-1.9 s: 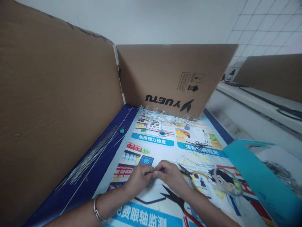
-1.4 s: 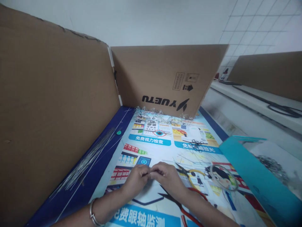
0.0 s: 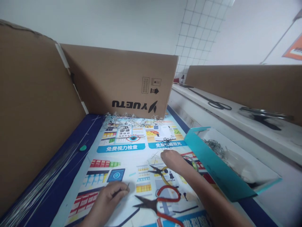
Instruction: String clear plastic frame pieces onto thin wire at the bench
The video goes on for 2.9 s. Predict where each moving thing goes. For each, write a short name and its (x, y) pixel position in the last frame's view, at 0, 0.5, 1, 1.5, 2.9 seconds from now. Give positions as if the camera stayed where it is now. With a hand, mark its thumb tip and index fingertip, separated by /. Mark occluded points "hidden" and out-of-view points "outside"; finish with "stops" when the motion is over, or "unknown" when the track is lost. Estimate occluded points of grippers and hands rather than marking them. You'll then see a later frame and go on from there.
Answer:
short thin wire with clear pieces: (128, 185) (128, 184) (127, 183) (125, 178) (125, 181)
left hand: (128, 190)/(127, 196) (127, 190)/(127, 196) (127, 188)/(126, 194) (124, 185)/(125, 190) (123, 186)/(124, 187)
right hand: (168, 159)/(165, 161) (163, 156)/(159, 153) (162, 158)/(159, 157) (151, 159)/(150, 158) (127, 184)/(127, 191)

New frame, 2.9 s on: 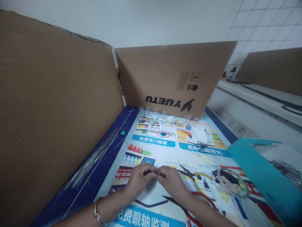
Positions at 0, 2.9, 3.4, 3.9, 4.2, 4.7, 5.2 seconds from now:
right hand: (158, 174)/(157, 180) (206, 146)/(200, 146) (205, 138)/(202, 139) (201, 140)/(201, 137) (200, 143)/(201, 140) (204, 150)/(197, 146) (201, 142)/(197, 143)

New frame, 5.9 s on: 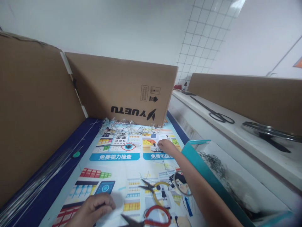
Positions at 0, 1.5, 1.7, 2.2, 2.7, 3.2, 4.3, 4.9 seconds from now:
right hand: (161, 146)/(158, 147) (163, 164)/(161, 165) (161, 169)/(159, 170) (162, 152)/(157, 152) (162, 152)/(160, 153) (157, 160)/(152, 160) (149, 168)/(146, 170) (164, 185)/(160, 187)

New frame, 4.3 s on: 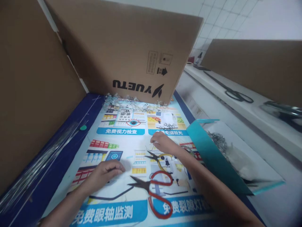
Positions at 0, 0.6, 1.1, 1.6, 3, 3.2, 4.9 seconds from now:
red-handled scissors: (150, 185) (150, 185) (149, 200) (145, 204) stops
yellow-handled pliers: (159, 158) (159, 160) (165, 179) (160, 204) stops
coil of thin wire: (187, 153) (187, 153) (187, 153) (187, 153) (187, 156) (187, 156) (212, 195)
right hand: (155, 142)/(151, 144) (169, 157)/(164, 158) (176, 174)/(169, 173) (161, 187)/(158, 189) (192, 149)/(191, 150) (194, 149)/(192, 150) (201, 161)/(197, 161)

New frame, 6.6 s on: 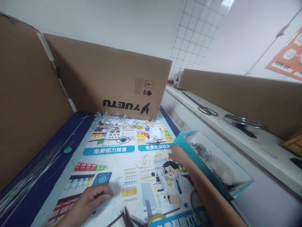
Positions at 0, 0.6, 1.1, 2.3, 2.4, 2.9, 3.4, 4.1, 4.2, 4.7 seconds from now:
short thin wire with clear pieces: hidden hidden hidden (111, 192) (111, 190) (113, 185) stops
left hand: (111, 194)/(112, 199) (110, 194)/(111, 199) (110, 194)/(110, 200) (110, 196)/(110, 201) (111, 195)/(111, 200) (112, 190)/(112, 194) (111, 190)/(112, 192) (113, 191)/(115, 191) (112, 191)/(115, 192) (110, 189)/(113, 192)

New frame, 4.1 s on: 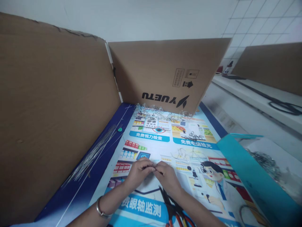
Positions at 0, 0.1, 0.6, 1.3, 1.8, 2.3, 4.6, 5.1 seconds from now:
right hand: (155, 169)/(155, 178) (155, 170)/(155, 178) (160, 167)/(154, 169) (154, 172)/(150, 170) (187, 170)/(184, 164) (199, 155)/(195, 152) (207, 143)/(208, 142) (161, 168)/(158, 171)

